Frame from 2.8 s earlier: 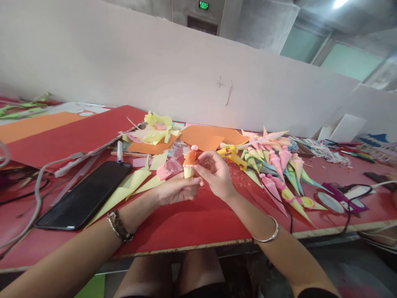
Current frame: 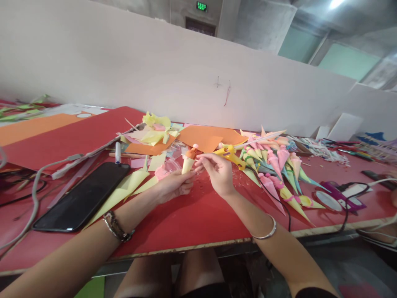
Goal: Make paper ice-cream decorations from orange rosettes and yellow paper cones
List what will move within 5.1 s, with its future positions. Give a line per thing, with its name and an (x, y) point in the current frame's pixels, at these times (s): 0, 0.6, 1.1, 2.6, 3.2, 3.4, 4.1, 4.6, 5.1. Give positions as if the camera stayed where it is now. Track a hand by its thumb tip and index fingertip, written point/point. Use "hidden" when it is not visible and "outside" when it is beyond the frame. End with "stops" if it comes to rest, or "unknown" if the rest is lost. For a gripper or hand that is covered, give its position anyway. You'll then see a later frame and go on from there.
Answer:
yellow paper cone with orange rosette and pink ball: (189, 160) (192, 159) (192, 159) (192, 160) (183, 155) stops
thin pink paper strip: (196, 159) (198, 160) (193, 158) (188, 158) (190, 160) (191, 160) stops
left hand: (199, 171)/(191, 177) (198, 170)/(190, 177) (199, 170)/(191, 180) (201, 175)/(196, 180) (192, 162)/(183, 172) (193, 163)/(185, 171) (190, 160)/(182, 171) (192, 161)/(184, 171) (192, 162)/(185, 172)
right hand: (201, 160)/(197, 159) (203, 158)/(200, 157) (199, 161)/(196, 161) (197, 163)/(201, 162) (194, 166)/(188, 164) (194, 165)/(189, 165) (198, 162)/(198, 160) (201, 160)/(197, 157) (202, 159)/(195, 156)

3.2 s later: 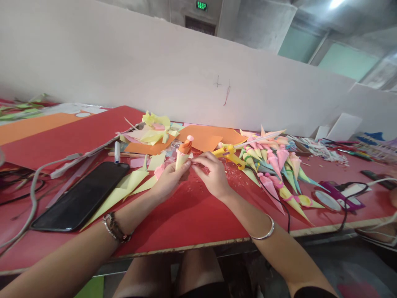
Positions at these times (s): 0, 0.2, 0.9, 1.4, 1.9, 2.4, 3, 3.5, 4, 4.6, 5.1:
yellow paper cone with orange rosette and pink ball: (182, 155) (183, 154) (180, 153) (181, 153) (182, 153) (184, 155) (191, 160) (192, 161) (192, 161) (192, 161) (188, 157)
left hand: (191, 161)/(183, 171) (192, 162)/(184, 171) (190, 159)/(181, 170) (191, 160)/(183, 170) (192, 162)/(184, 171) (192, 161)/(186, 170) (201, 170)/(194, 181) (201, 172)/(194, 183) (202, 173)/(193, 182) (203, 174)/(193, 182) (198, 168)/(190, 179)
right hand: (193, 165)/(188, 163) (194, 165)/(188, 165) (198, 162)/(198, 160) (200, 160)/(197, 156) (201, 159)/(195, 156) (201, 158)/(197, 155) (200, 160)/(194, 158) (197, 162)/(192, 160) (199, 160)/(193, 159) (195, 162)/(199, 151) (196, 161)/(197, 153)

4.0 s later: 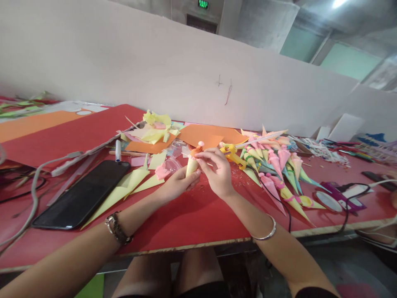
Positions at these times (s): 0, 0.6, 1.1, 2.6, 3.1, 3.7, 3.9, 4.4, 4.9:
yellow paper cone with orange rosette and pink ball: (193, 160) (193, 160) (189, 157) (180, 150) (180, 150) (184, 152) (184, 152) (187, 154) (192, 158)
left hand: (203, 172)/(194, 182) (204, 173)/(194, 181) (200, 168)/(191, 178) (192, 159)/(187, 167) (192, 159)/(188, 168) (194, 161)/(194, 168) (194, 162)/(193, 170) (196, 164)/(196, 173) (200, 168)/(193, 181)
right hand: (200, 159)/(195, 158) (196, 161)/(200, 151) (198, 160)/(199, 152) (198, 160)/(197, 160) (201, 158)/(200, 162) (201, 157)/(202, 156) (206, 153)/(201, 155) (203, 156)/(200, 153) (199, 161)/(195, 160)

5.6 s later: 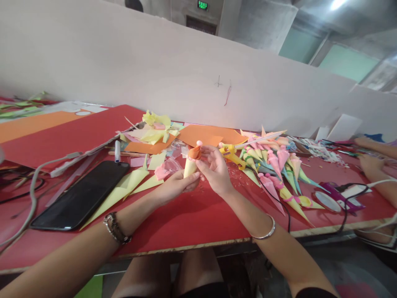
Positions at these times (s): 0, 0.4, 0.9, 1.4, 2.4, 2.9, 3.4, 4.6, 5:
yellow paper cone with orange rosette and pink ball: (192, 159) (192, 160) (189, 156) (182, 154) (182, 154) (183, 156) (182, 156) (187, 158) (186, 159)
left hand: (202, 172)/(196, 184) (204, 174)/(197, 187) (198, 165)/(191, 174) (194, 162)/(186, 171) (193, 164)/(181, 173) (191, 165)/(186, 175) (192, 167)/(195, 172) (196, 169)/(191, 177) (197, 170)/(194, 177)
right hand: (196, 162)/(199, 149) (196, 163)/(196, 147) (200, 159)/(197, 146) (195, 165)/(189, 165) (202, 158)/(198, 152) (200, 159)/(196, 156) (202, 159)/(198, 156) (197, 163)/(195, 164) (197, 164)/(193, 163)

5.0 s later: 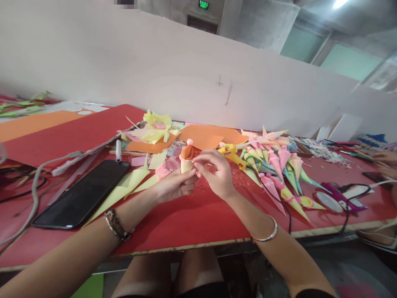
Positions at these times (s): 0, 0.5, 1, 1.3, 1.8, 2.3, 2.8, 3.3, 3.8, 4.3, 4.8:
yellow paper cone with orange rosette and pink ball: (187, 158) (189, 160) (191, 160) (193, 160) (183, 152) (181, 152) (181, 152) (183, 153) (183, 153) (187, 156) (188, 158)
left hand: (197, 169)/(195, 177) (200, 172)/(198, 180) (200, 173)/(197, 181) (204, 173)/(196, 184) (194, 162)/(185, 171) (193, 162)/(184, 172) (192, 161)/(185, 170) (194, 163)/(197, 168) (194, 164)/(193, 172) (196, 167)/(196, 178) (197, 171)/(196, 183)
right hand: (197, 164)/(193, 163) (195, 164)/(198, 155) (194, 163)/(196, 150) (195, 163)/(199, 152) (197, 164)/(190, 162) (197, 164)/(193, 165) (202, 162)/(194, 161) (203, 159)/(200, 159) (202, 158)/(199, 155) (201, 161)/(196, 160) (199, 163)/(194, 162)

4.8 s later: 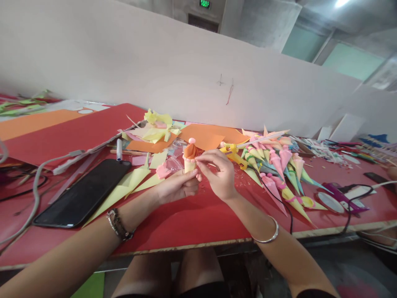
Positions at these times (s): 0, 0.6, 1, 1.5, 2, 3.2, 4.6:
yellow paper cone with orange rosette and pink ball: (189, 157) (191, 158) (192, 161) (193, 156) (184, 150) (186, 150) (194, 158)
left hand: (198, 170)/(198, 182) (199, 172)/(194, 185) (200, 178)/(198, 189) (201, 170)/(191, 178) (195, 161)/(187, 171) (196, 162)/(200, 171) (204, 172)/(205, 188)
right hand: (200, 162)/(195, 161) (197, 162)/(199, 151) (195, 164)/(193, 151) (198, 161)/(199, 148) (196, 165)/(190, 163) (204, 159)/(200, 159) (198, 160)/(201, 157)

